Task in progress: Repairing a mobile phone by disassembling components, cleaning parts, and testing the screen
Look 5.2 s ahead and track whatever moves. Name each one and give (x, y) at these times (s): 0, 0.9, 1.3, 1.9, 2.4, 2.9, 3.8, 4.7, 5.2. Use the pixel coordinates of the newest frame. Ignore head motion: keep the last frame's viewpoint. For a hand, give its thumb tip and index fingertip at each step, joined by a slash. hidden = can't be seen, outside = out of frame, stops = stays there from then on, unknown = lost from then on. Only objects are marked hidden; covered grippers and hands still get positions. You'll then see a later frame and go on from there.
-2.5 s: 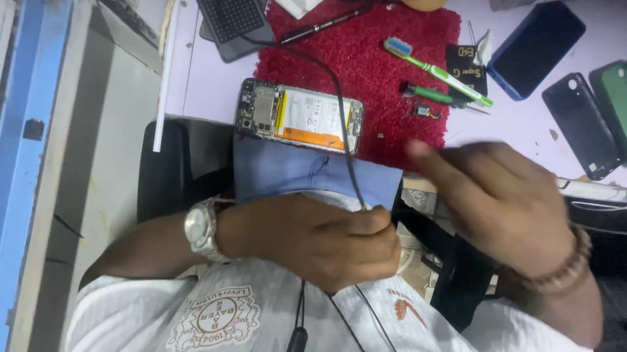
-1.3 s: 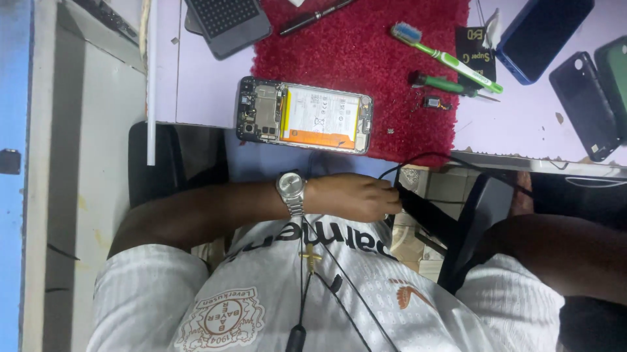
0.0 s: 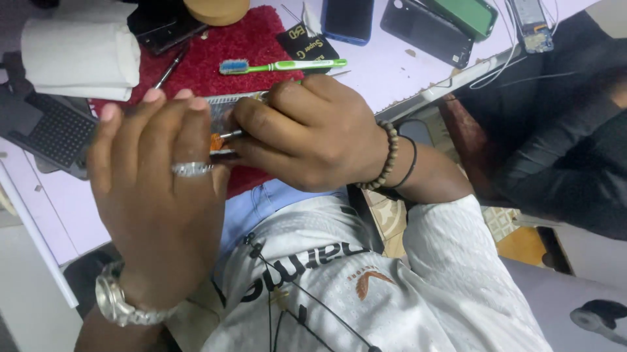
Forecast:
black smartphone with back cover removed: (216, 127) (238, 117) (234, 115) (180, 155) (170, 164) (169, 161) (166, 165) (168, 206) (194, 191)
black USB charging cable: (233, 134) (270, 82) (265, 75) (240, 97) (256, 114) (246, 131) (239, 133) hidden hidden
left hand: (219, 146)/(200, 108) (220, 129)/(206, 105) (233, 135)/(214, 113) (238, 157)/(204, 152) (229, 159)/(205, 161) (200, 150)/(218, 177) (199, 154)/(212, 180) (201, 202)/(202, 212) (238, 179)/(240, 200)
right hand: (236, 138)/(246, 135) (264, 83)/(236, 91) (252, 84)/(238, 87) (252, 119)/(235, 112) (269, 129)/(240, 124) (253, 135)/(238, 136) (248, 134)/(239, 138) unknown

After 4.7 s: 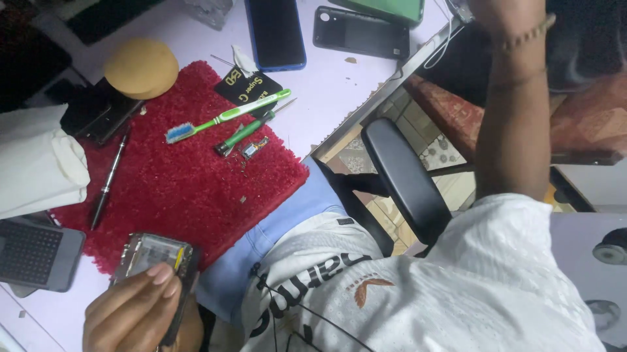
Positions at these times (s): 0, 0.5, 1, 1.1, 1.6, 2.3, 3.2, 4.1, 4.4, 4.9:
black smartphone with back cover removed: (155, 279) (167, 254) (162, 253) (153, 251) (153, 252) (178, 221) (173, 225) (56, 230) (48, 221) (23, 207)
black USB charging cable: hidden hidden hidden hidden hidden hidden (222, 136) (190, 143) (179, 145) (178, 176)
left hand: (173, 279)/(175, 289) (197, 249)/(204, 270) (206, 257)/(204, 262) (197, 264)/(204, 261) (200, 240)/(180, 233) (234, 218)/(208, 209) (213, 216)/(115, 234) (192, 204)/(179, 176) (144, 208)/(136, 192) (130, 197)/(149, 176)

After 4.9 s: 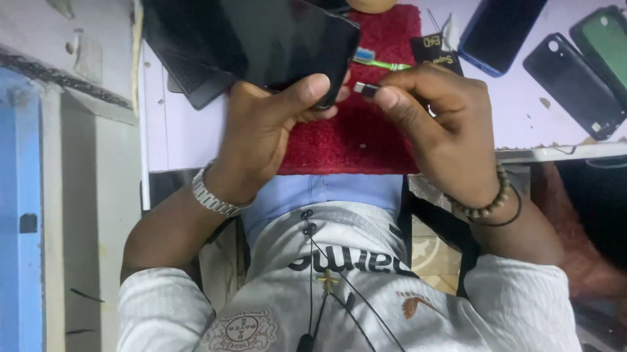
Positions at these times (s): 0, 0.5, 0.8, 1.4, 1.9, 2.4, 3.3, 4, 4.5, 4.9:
black smartphone with back cover removed: (250, 39) (269, 60) (274, 66) (325, 177) (239, 46) (245, 50) (244, 56) (283, 62) (289, 67) (290, 68)
black USB charging cable: (368, 90) (352, 98) (357, 97) (358, 123) (362, 106) (357, 111) (354, 109) (393, 121) (384, 126) (386, 127)
left hand: (325, 82)/(335, 76) (309, 92)/(332, 92) (313, 97)/(336, 94) (344, 292)/(371, 229) (303, 107)/(323, 90) (320, 113)/(329, 106) (331, 115)/(334, 123) (344, 112)/(349, 119) (348, 117)/(353, 117) (349, 118)/(350, 117)
right hand: (381, 92)/(377, 101) (364, 99)/(375, 123) (368, 99)/(378, 123) (370, 122)/(381, 143) (373, 111)/(381, 122) (369, 115)/(377, 128) (362, 111)/(373, 127) (382, 99)/(395, 64) (378, 86)/(381, 75) (387, 77)/(383, 79)

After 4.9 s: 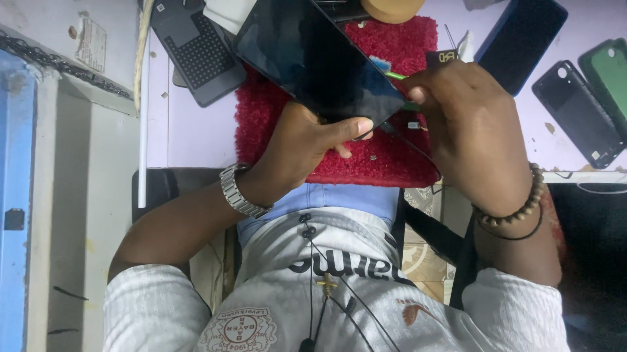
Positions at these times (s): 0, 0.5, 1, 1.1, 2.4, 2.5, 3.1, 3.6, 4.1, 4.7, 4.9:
black smartphone with back cover removed: (318, 64) (316, 65) (315, 63) (314, 60) (316, 54) (317, 54) (301, 62) (305, 63) stops
black USB charging cable: (404, 140) (402, 140) (401, 139) (402, 138) (408, 134) (407, 133) (381, 125) stops
left hand: (369, 125)/(368, 124) (369, 126)/(370, 125) (369, 124)/(369, 125) (368, 123)/(372, 115) (368, 114)/(370, 115) (366, 116)/(369, 116) (357, 119)/(359, 124) (360, 120)/(361, 128) stops
right hand: (415, 91)/(409, 92) (413, 92)/(406, 96) (415, 95)/(406, 99) (407, 98)/(412, 108) (464, 82)/(479, 89) (461, 91)/(458, 92) (379, 134)/(396, 122) (380, 136)/(396, 133) (378, 135)/(398, 138) stops

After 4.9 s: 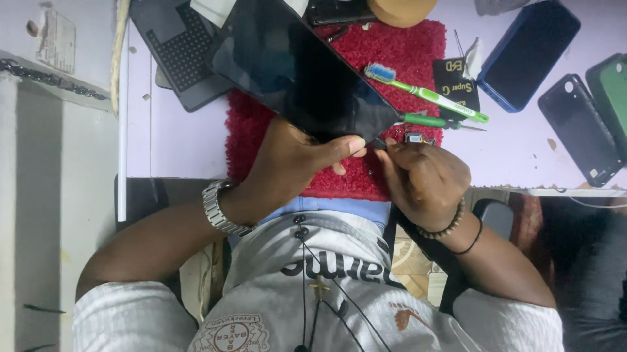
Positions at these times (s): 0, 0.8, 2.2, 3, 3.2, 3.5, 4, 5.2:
right hand: (375, 151)/(395, 158) (375, 152)/(394, 158) (371, 149)/(386, 149) stops

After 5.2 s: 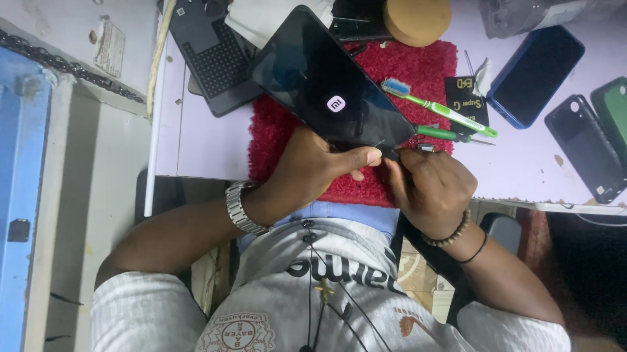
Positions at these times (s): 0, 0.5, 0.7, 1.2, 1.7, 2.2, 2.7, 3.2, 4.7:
black smartphone with back cover removed: (330, 88) (329, 89) (328, 85) (330, 86) (327, 87) (312, 96) (320, 90) (320, 93) (315, 94)
left hand: (379, 155)/(379, 144) (381, 156)/(378, 150) (379, 154)/(377, 147) (378, 154)/(378, 141) (380, 154)/(375, 145) (358, 149)/(357, 144) (367, 149)/(357, 166) (370, 157)/(365, 152) (364, 156)/(358, 156)
right hand: (390, 160)/(399, 156) (390, 161)/(399, 156) (389, 160)/(397, 154) (389, 159)/(398, 154) (388, 158)/(397, 153) (390, 167)/(397, 162) (383, 159)/(394, 154) (381, 163)/(388, 152) (381, 162)/(385, 153)

